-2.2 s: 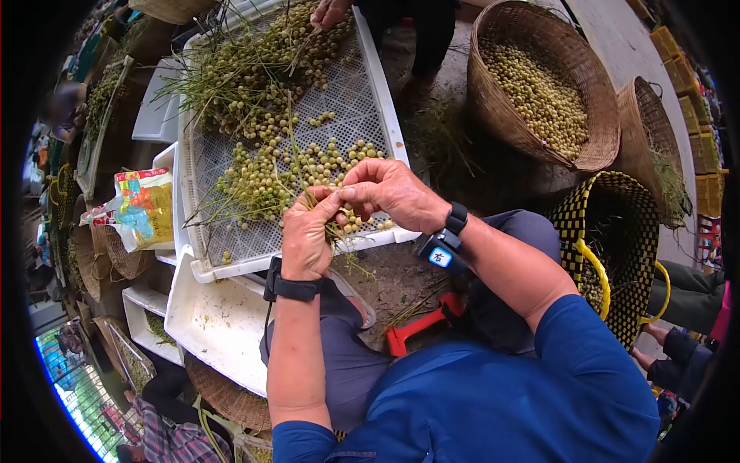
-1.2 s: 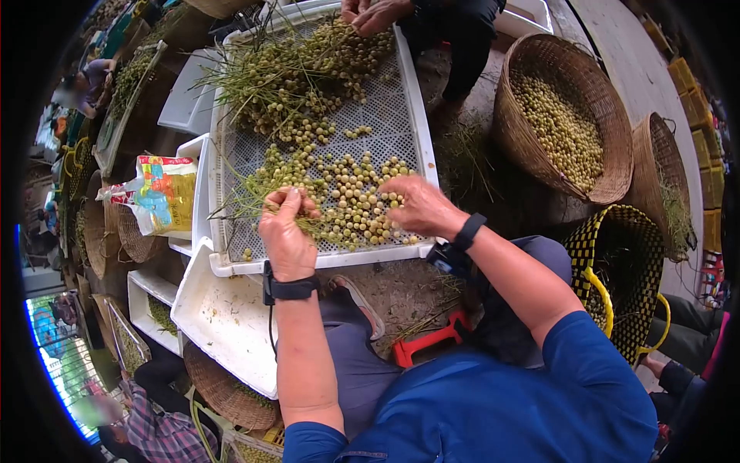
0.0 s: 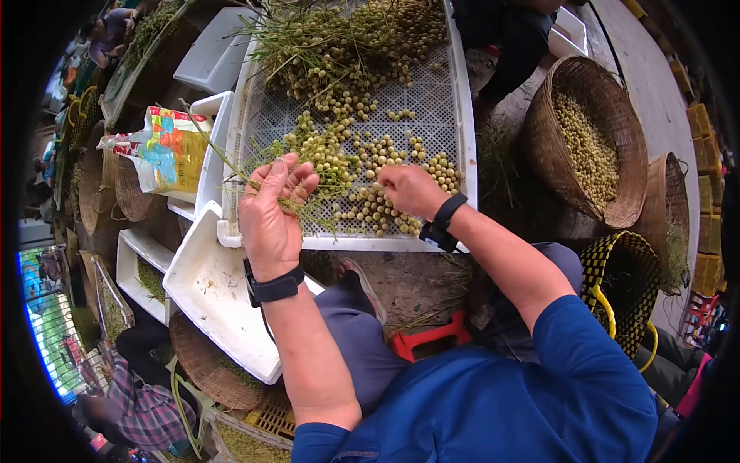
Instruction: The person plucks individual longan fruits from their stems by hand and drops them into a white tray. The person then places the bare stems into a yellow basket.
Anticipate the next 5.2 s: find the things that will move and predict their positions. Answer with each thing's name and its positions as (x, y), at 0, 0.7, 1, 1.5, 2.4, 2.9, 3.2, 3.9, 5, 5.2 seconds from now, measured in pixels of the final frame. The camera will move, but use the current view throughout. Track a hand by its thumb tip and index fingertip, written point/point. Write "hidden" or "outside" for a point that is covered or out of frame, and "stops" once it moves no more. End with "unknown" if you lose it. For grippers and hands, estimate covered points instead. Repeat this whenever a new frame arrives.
bunch of green longan stems: (259, 188) (391, 201) (327, 180) (190, 240) (274, 194) (275, 189) (254, 169) (337, 171) (323, 160) (373, 166)
left hand: (276, 164)/(283, 159) (417, 178)/(413, 178) (336, 155)/(349, 158) (178, 213)/(186, 201) (260, 170)/(265, 181) (284, 185)/(280, 184) (259, 161)/(254, 160) (343, 136)/(339, 139) (346, 141)/(345, 138) (402, 154)/(396, 168)
right hand: (388, 186)/(385, 182) (434, 196)/(435, 192) (454, 156)/(448, 167) (326, 272)/(314, 260) (422, 242)/(417, 234) (427, 250)/(426, 240) (431, 248)/(428, 239) (421, 228)/(428, 176) (435, 201)/(424, 184) (436, 202)/(433, 185)

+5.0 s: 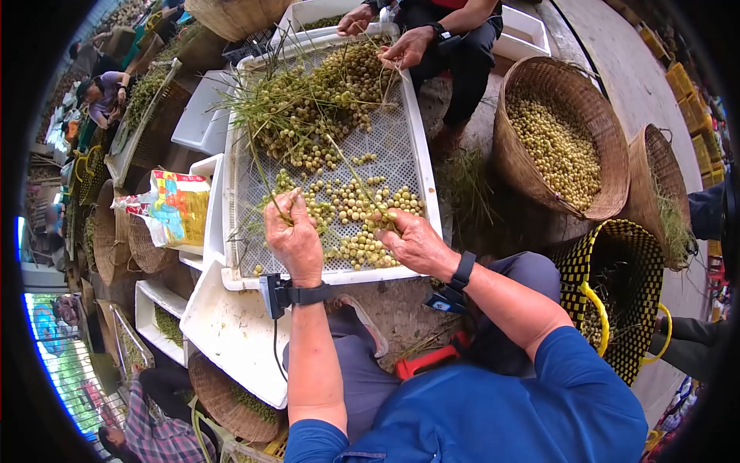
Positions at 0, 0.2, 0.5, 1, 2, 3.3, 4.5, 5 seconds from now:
bunch of green longan stems: (284, 214) (325, 213) (329, 216) (339, 211) (328, 216) (326, 221) (299, 224) (244, 237)
left hand: (298, 198)/(299, 194) (343, 201)/(343, 212) (351, 207)/(348, 220) (358, 213)/(361, 215) (334, 204)/(343, 215) (327, 202)/(337, 213) (279, 200)/(292, 201) (223, 222)/(235, 222)
right hand: (383, 234)/(374, 221) (386, 235)/(381, 221) (390, 233)/(386, 213) (391, 220)/(389, 206) (403, 211)/(392, 212) (411, 206)/(399, 215) (389, 224)/(387, 240) (413, 216)/(398, 219)

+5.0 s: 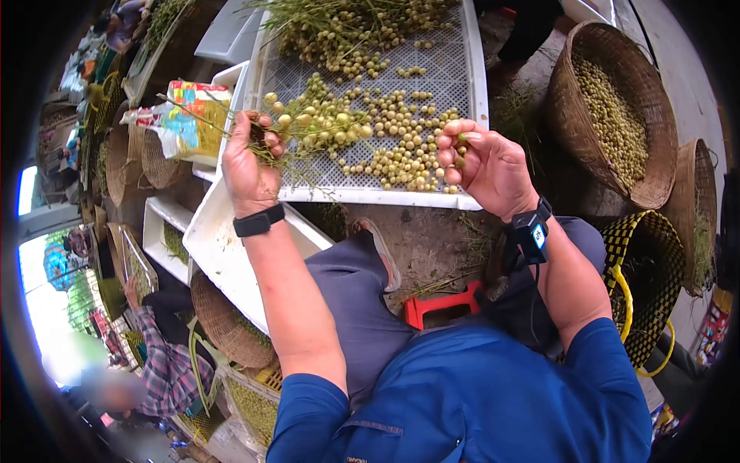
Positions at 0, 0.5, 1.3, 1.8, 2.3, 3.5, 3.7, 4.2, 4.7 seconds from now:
bunch of green longan stems: (259, 133) (225, 175) (370, 137) (355, 141) (369, 133) (377, 125) (372, 122) (351, 118) (336, 116)
left hand: (236, 115)/(251, 115) (201, 153)/(215, 153) (390, 125)/(395, 133) (357, 114)/(367, 123) (377, 117)/(383, 128) (395, 114)/(398, 119) (386, 108)/(388, 112) (352, 102)/(356, 106) (331, 99)/(334, 102)
right hand: (473, 131)/(454, 132) (306, 206)/(296, 211) (408, 153)/(399, 144) (429, 125)/(425, 110) (412, 139)/(402, 151) (421, 124)/(418, 137) (419, 131)/(413, 140) (418, 135)/(408, 142) (422, 131)/(423, 137)

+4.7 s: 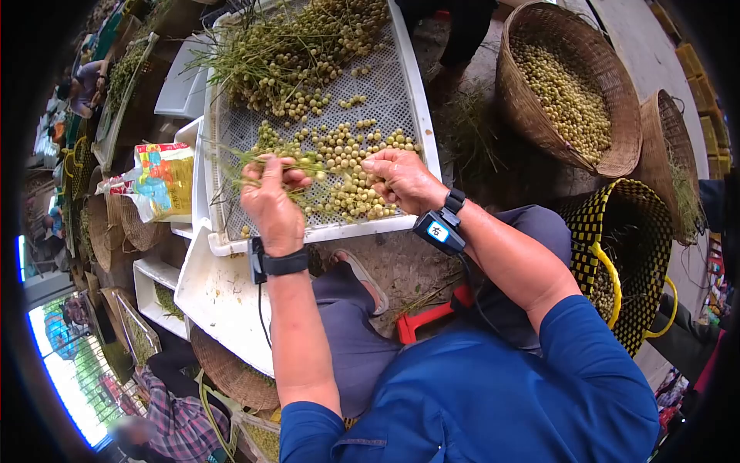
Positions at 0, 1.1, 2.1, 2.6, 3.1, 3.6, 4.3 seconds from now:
bunch of green longan stems: (277, 170) (280, 174) (259, 184) (282, 181) (293, 183) (282, 198) (198, 241)
left hand: (270, 155)/(273, 157) (288, 158)/(292, 160) (260, 163)/(266, 163) (275, 162)/(283, 156) (288, 164)/(299, 158) (284, 172)/(294, 169) (172, 220)/(181, 208)
right hand: (365, 163)/(368, 169) (392, 131)/(359, 139) (394, 155)/(367, 124) (347, 177)/(334, 171) (354, 180)/(337, 183) (349, 198)/(348, 195) (288, 246)/(285, 239)

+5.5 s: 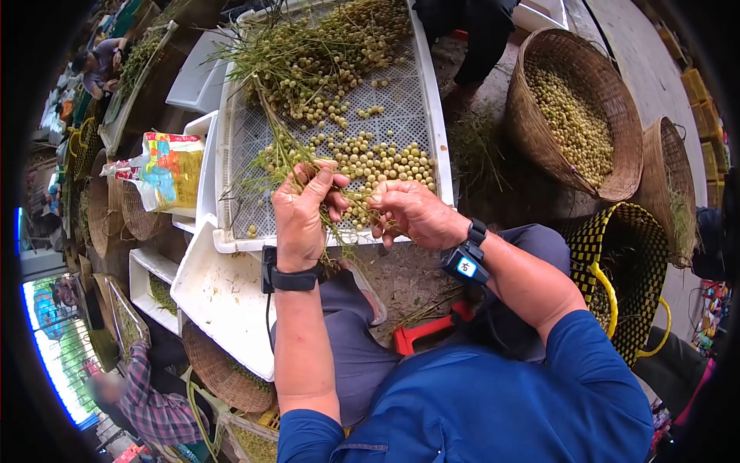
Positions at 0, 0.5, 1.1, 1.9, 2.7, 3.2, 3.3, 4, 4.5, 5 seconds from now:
bunch of green longan stems: (317, 190) (290, 185) (275, 190) (352, 207) hidden hidden hidden hidden hidden hidden
thin longan sprig: hidden hidden hidden hidden (329, 175) (346, 181) (346, 179) (348, 182) (352, 173) (335, 164)
left hand: (327, 169)/(332, 166) (289, 161)/(297, 157) (270, 164)/(277, 159) (338, 178)/(347, 175) (325, 164)/(329, 168) (320, 160)/(340, 163) (328, 161)/(347, 163) (326, 161)/(338, 162) (349, 157)/(362, 164) (326, 151)/(337, 155)
right hand: (374, 197)/(379, 207) (387, 183)/(379, 188) (400, 172)/(389, 180) (373, 217)/(374, 192) (476, 171)/(475, 162) (380, 213)/(370, 168) (370, 218)/(354, 179) (367, 202)/(379, 219) (368, 187)/(365, 207) (369, 185)/(364, 207)

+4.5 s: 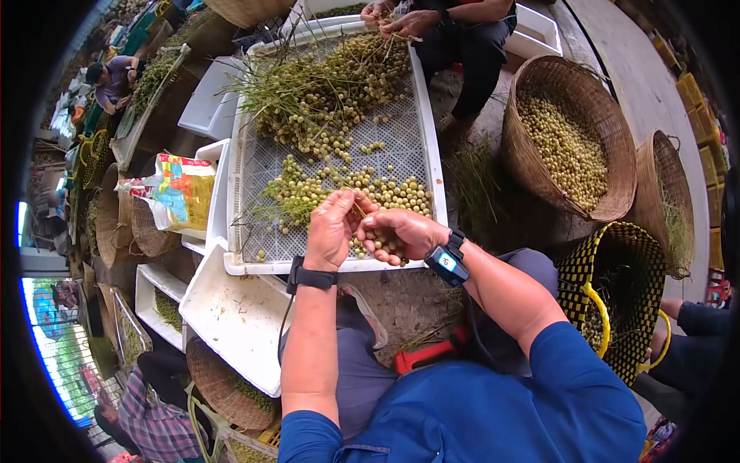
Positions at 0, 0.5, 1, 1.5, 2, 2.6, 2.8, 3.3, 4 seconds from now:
thin longan sprig: (354, 206) (339, 197) (335, 193) (318, 194) (280, 190) (305, 192) (305, 192) (313, 194) (303, 191)
left hand: (352, 192)/(363, 198) (331, 186)/(341, 189) (328, 183)/(338, 188) (310, 182)/(319, 185) (278, 184)/(288, 185) (297, 184)/(307, 185) (297, 185)/(306, 185) (302, 184)/(309, 183) (294, 183)/(299, 181)
right hand: (368, 219)/(365, 237) (369, 217)/(365, 237) (365, 210)/(358, 223) (361, 223)/(366, 240) (376, 219)/(370, 229) (378, 204)/(373, 208) (384, 197)/(377, 199) (392, 187)/(385, 185) (393, 200)/(389, 196)

